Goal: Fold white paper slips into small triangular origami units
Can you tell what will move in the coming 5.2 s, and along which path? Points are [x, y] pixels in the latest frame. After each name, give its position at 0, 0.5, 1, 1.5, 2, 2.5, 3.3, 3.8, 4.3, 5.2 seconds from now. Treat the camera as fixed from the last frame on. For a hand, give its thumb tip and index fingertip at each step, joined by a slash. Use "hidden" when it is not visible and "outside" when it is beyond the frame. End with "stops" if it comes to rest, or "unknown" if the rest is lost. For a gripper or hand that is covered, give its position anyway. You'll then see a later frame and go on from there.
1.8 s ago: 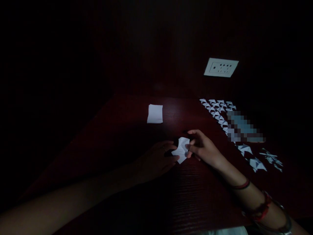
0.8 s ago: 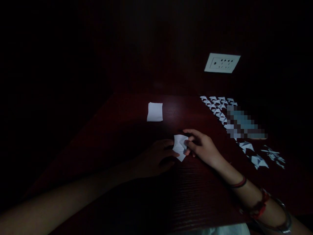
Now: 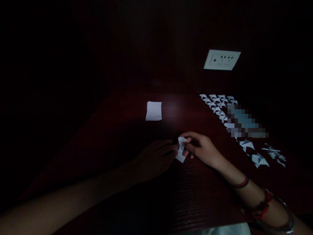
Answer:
white paper slip: [181, 149] [180, 156] [181, 156] [175, 157] [175, 153] [174, 154] [172, 154] [172, 153] stops
left hand: [170, 161]/[180, 154] [171, 157]/[180, 147] [173, 158]/[179, 154] [171, 154]/[171, 152] [168, 152]/[173, 151] [171, 153]/[172, 150] [168, 151]/[172, 150] stops
right hand: [184, 144]/[179, 139] [184, 151]/[181, 150] [186, 151]/[182, 147] [181, 153]/[179, 154] [178, 152]/[173, 149] [178, 152]/[175, 154] [175, 151]/[175, 154] [177, 149]/[175, 151] [176, 150]/[172, 151] [178, 150]/[175, 150]

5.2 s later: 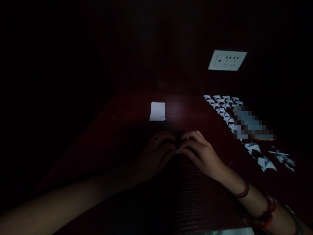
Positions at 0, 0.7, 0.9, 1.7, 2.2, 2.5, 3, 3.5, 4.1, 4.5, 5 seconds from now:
white paper slip: [178, 151] [179, 152] [178, 151] [183, 162] stops
left hand: [173, 151]/[177, 149] [174, 149]/[174, 152] [173, 148]/[173, 151] [175, 171]/[180, 167] [174, 171]/[180, 167] [174, 172]/[178, 170] [178, 172]/[181, 169] [176, 171]/[183, 165] [178, 174]/[183, 171] stops
right hand: [183, 150]/[180, 150] [183, 149]/[180, 140] [185, 148]/[183, 141] [187, 155]/[187, 158] [186, 154]/[183, 156] [184, 153]/[182, 155] [182, 153]/[181, 155] [190, 162]/[184, 165] [190, 165]/[183, 166] [192, 162]/[184, 163] [191, 165]/[186, 167]

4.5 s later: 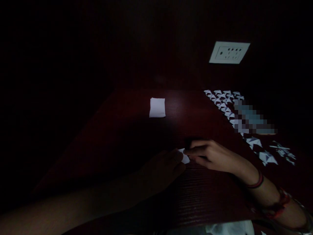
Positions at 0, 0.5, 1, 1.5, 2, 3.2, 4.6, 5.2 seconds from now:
white paper slip: [184, 156] [183, 155] [183, 155] [180, 152] [181, 151] [184, 150] stops
left hand: [178, 170]/[182, 167] [178, 170]/[183, 167] [175, 166]/[181, 161] [173, 164]/[181, 159] [173, 162]/[182, 155] [176, 160]/[185, 153] stops
right hand: [193, 157]/[185, 158] [192, 160]/[187, 162] [191, 158]/[183, 158] [190, 159]/[181, 157] [192, 154]/[182, 153] [200, 152]/[185, 147] [192, 148]/[191, 149] [194, 147]/[192, 149]

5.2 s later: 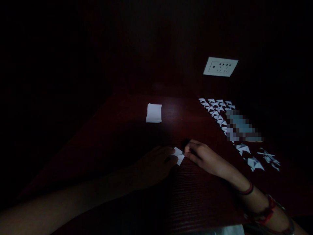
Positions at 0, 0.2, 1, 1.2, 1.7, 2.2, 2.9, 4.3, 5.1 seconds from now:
right hand: [187, 153]/[186, 155] [188, 151]/[187, 154] [186, 158]/[184, 161] [186, 158]/[183, 161] [187, 158]/[186, 158] [186, 155]/[184, 156] [185, 162]/[185, 166] [188, 162]/[181, 160] [190, 164]/[185, 164]

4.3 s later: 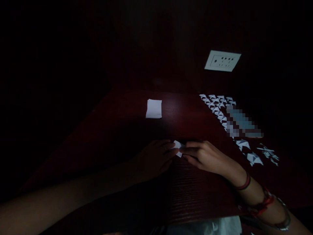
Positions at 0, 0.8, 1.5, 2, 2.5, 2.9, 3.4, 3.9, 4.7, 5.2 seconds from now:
left hand: [172, 160]/[180, 151] [171, 160]/[181, 152] [172, 160]/[179, 150] [173, 168]/[181, 154] [174, 167]/[181, 153] [173, 167]/[182, 152] [173, 167]/[183, 153] [172, 165]/[183, 153] [167, 160]/[183, 152] [167, 160]/[183, 151]
right hand: [188, 157]/[181, 155] [191, 158]/[185, 159] [189, 157]/[184, 156] [188, 157]/[186, 150] [185, 156]/[184, 155] [187, 150]/[187, 152] [188, 146]/[188, 149] [188, 146]/[187, 148] [190, 153]/[182, 154] [195, 154]/[182, 152]

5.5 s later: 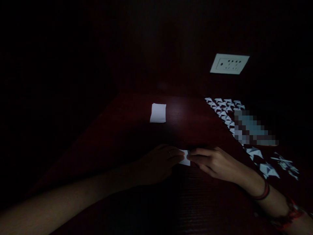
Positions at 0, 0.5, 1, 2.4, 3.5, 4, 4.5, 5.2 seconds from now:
left hand: [170, 167]/[186, 158] [170, 167]/[187, 159] [170, 167]/[185, 159] [176, 172]/[185, 163] stops
right hand: [199, 163]/[186, 160] [198, 163]/[186, 159] [203, 160]/[193, 157] [194, 162]/[194, 160] [196, 171]/[191, 173] [197, 165]/[191, 163] [195, 167]/[189, 165] [198, 168]/[190, 166]

